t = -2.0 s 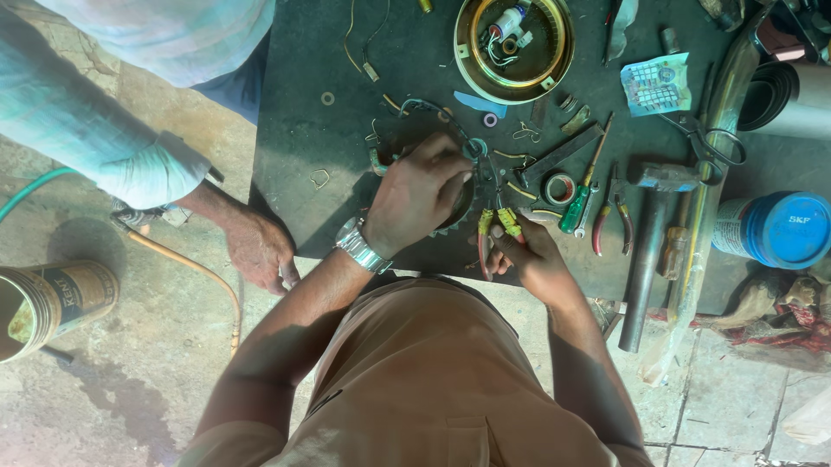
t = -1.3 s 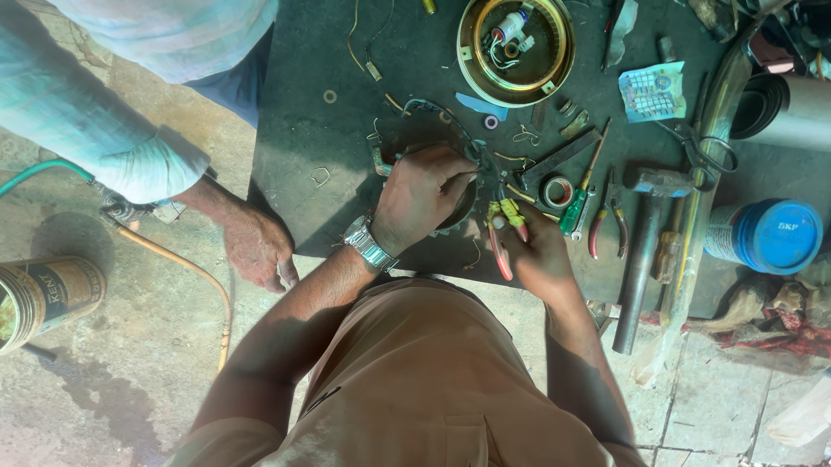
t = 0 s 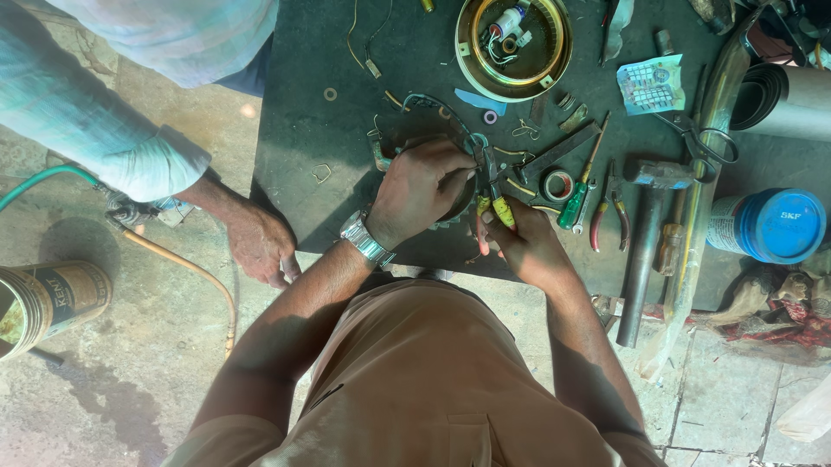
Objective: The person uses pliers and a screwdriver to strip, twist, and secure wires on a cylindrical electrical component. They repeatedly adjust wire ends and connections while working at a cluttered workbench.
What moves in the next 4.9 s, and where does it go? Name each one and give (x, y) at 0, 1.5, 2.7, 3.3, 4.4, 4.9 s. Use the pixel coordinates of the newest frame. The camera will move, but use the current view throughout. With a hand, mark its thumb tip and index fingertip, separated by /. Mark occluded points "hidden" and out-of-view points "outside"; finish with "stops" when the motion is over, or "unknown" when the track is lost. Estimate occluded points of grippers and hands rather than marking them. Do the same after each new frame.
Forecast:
large pliers with red and yellow handles: (492, 202) (490, 208) (490, 227) (512, 233) (499, 201) (498, 207)
teal finned motor housing with copper windings: (432, 183) (433, 182) (437, 199) stops
left hand: (469, 174)/(471, 166) (466, 174)/(470, 167) (461, 196)/(463, 199) (443, 182)/(448, 181) (441, 195)/(443, 189) (445, 197)/(446, 189)
right hand: (484, 213)/(482, 227) (469, 223)/(477, 216) (480, 236)/(481, 227) (526, 257)/(526, 213) (504, 206)/(514, 171) (501, 215)/(525, 189)

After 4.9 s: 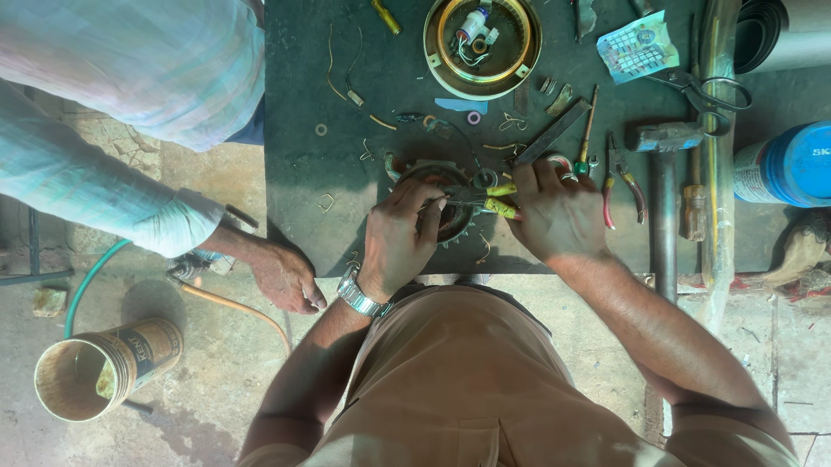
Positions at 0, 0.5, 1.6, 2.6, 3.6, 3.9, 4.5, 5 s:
large pliers with red and yellow handles: (500, 200) (495, 231) (486, 247) (454, 237) (479, 231) (518, 235) (539, 235) (544, 215)
left hand: (439, 202)/(438, 194) (456, 201)/(461, 190) (427, 201)/(435, 191) (430, 194)/(429, 189) (417, 186)/(416, 178) (347, 118)/(355, 107) (359, 105)/(346, 87) (426, 193)/(429, 162)
right hand: (505, 207)/(523, 177) (488, 237)/(499, 233) (492, 255)/(480, 269) (460, 237)/(447, 255) (473, 238)/(458, 243) (510, 244)/(489, 237) (530, 239)/(519, 242) (541, 234)/(560, 202)

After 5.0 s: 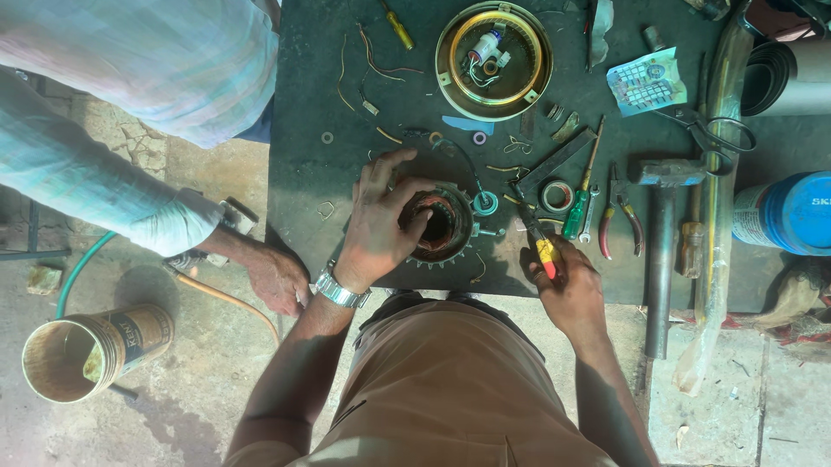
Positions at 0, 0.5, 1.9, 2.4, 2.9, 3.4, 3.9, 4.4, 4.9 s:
large pliers with red and yellow handles: (541, 244) (534, 225) stops
teal finned motor housing with copper windings: (435, 224) (426, 219) (432, 236) (436, 242) (442, 244) (442, 244) (446, 231) (433, 230) (434, 229)
left hand: (423, 218)/(429, 189) (428, 209)/(430, 175) (446, 255)/(427, 185) (438, 250)/(434, 193) (436, 247)/(431, 201) (385, 264)/(378, 232) (401, 246)/(391, 217) (398, 235)/(383, 221) (401, 220)/(385, 205)
right hand: (536, 265)/(557, 234) (513, 247)/(525, 214) (478, 199)/(476, 184) (484, 201)/(479, 190) (490, 204)/(485, 185) (505, 240)/(515, 216) (484, 250)/(503, 212) (484, 234)/(493, 198) (481, 230)/(492, 195)

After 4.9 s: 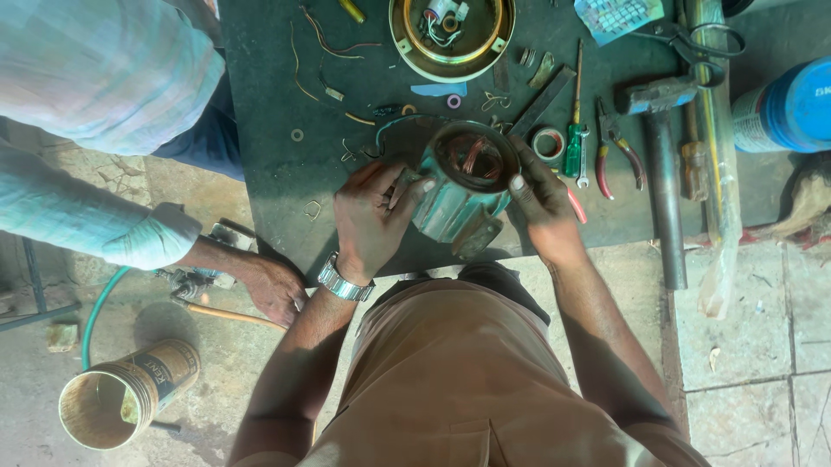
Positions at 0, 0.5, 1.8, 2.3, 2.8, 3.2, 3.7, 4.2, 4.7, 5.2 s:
teal finned motor housing with copper windings: (464, 185) (457, 182) (456, 188) (459, 185) (450, 190) stops
small greenish insulation strip: hidden hidden hidden hidden hidden (445, 220) (462, 235) (468, 244) (476, 242) (484, 245)
left hand: (429, 182)/(410, 170) (411, 186)/(397, 170) (451, 222)/(454, 212) (443, 207)/(448, 197) (435, 225)/(435, 221) (400, 234)/(405, 230) (433, 257)/(425, 233) (440, 251)/(445, 238) (446, 250)/(450, 236) (452, 243)/(449, 235)
right hand: (511, 177)/(514, 140) (488, 189)/(501, 140) (479, 223)/(494, 160) (480, 224)/(493, 160) (480, 225)/(488, 164) (489, 220)/(497, 167) (489, 240)/(483, 216) (500, 228)/(484, 214) (507, 224)/(493, 209) (510, 236)/(495, 219)

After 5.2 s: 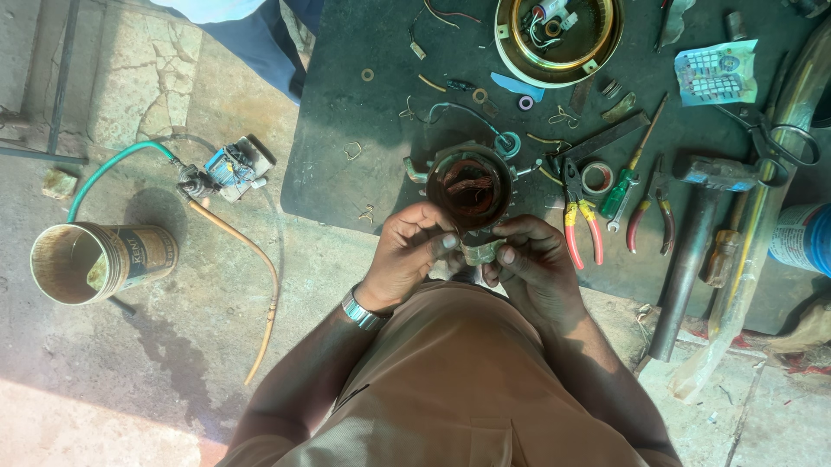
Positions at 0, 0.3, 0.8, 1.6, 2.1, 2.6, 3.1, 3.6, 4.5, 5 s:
small greenish insulation strip: (480, 252) (469, 247) (504, 255) (510, 256) hidden hidden hidden hidden hidden hidden
left hand: (451, 239)/(450, 230) (429, 233)/(432, 219) (408, 225)/(389, 200) (461, 192)/(489, 191) (425, 198)/(403, 186) (477, 252)/(457, 172) (477, 248)/(461, 193) (480, 250)/(461, 192) (485, 232)/(468, 201) (459, 212)/(465, 205)
right hand: (509, 252)/(501, 231) (501, 248)/(498, 232) (515, 241)/(512, 227) (525, 246)/(522, 231) (553, 233)/(571, 202) (493, 216)/(501, 186) (480, 206)/(482, 201) (479, 221)/(493, 217) (552, 230)/(569, 202) (521, 227)/(530, 198)

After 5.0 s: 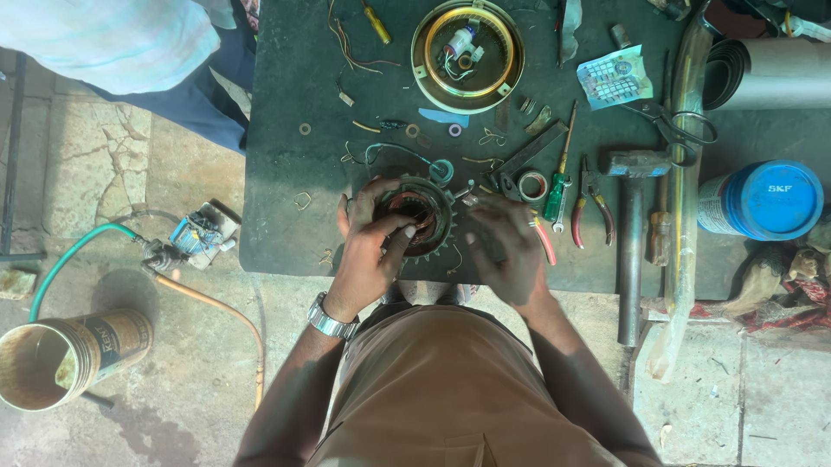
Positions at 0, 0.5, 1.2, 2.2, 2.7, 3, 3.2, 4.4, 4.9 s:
large pliers with red and yellow handles: (532, 219) (528, 219) (523, 219) (482, 260) (491, 252) (486, 260) (479, 257) (474, 250) (502, 238)
left hand: (412, 234)/(416, 226) (405, 233)/(415, 224) (419, 231)/(414, 218) (409, 216)/(408, 207) (434, 227)/(427, 222) (425, 210)/(416, 214) (421, 210)/(414, 212) (393, 213)/(393, 202) (406, 217)/(397, 189)
right hand: (472, 237)/(474, 209) (486, 228)/(485, 209) (541, 238)/(527, 215) (498, 282)/(486, 241) (500, 275)/(500, 230) (495, 283)/(492, 245) (493, 280)/(483, 236) (495, 271)/(471, 226) (516, 259)/(500, 213)

